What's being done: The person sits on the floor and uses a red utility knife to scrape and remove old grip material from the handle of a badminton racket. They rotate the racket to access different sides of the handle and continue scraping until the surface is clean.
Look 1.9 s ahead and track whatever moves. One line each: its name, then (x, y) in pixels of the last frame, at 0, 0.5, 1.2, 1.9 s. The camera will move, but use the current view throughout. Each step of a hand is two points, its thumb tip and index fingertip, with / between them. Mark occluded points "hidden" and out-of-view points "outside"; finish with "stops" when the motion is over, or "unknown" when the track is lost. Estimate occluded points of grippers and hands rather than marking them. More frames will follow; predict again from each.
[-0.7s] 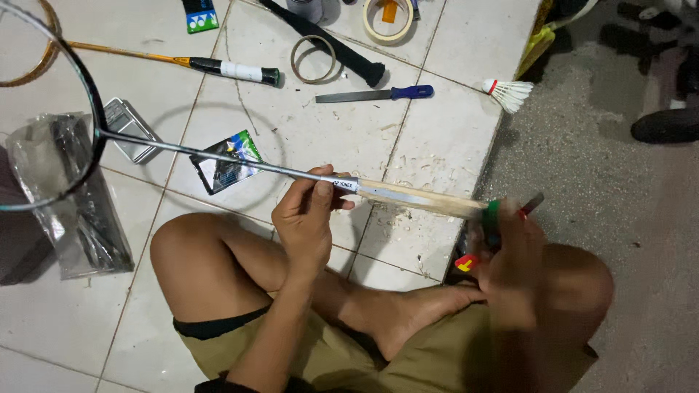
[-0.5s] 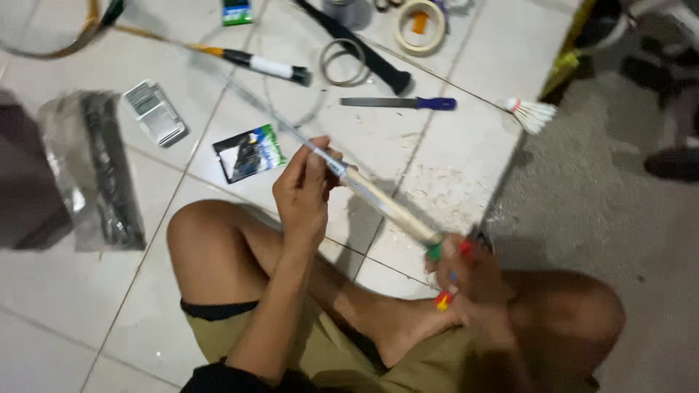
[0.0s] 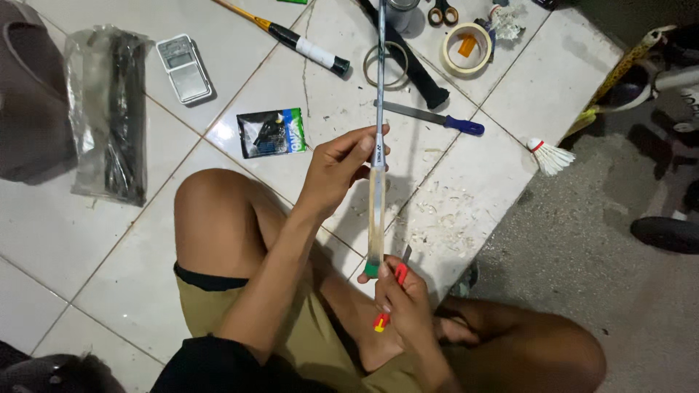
silver-blue badminton racket with bare wooden handle: (379, 136) (387, 143) (384, 143) (394, 143)
left hand: (370, 140)/(386, 131) (380, 148)/(391, 132) (389, 156)/(383, 136) (356, 129)/(393, 136)
right hand: (384, 264)/(375, 269) (392, 267)/(366, 269) (401, 268)/(372, 266) (400, 269)/(374, 262)

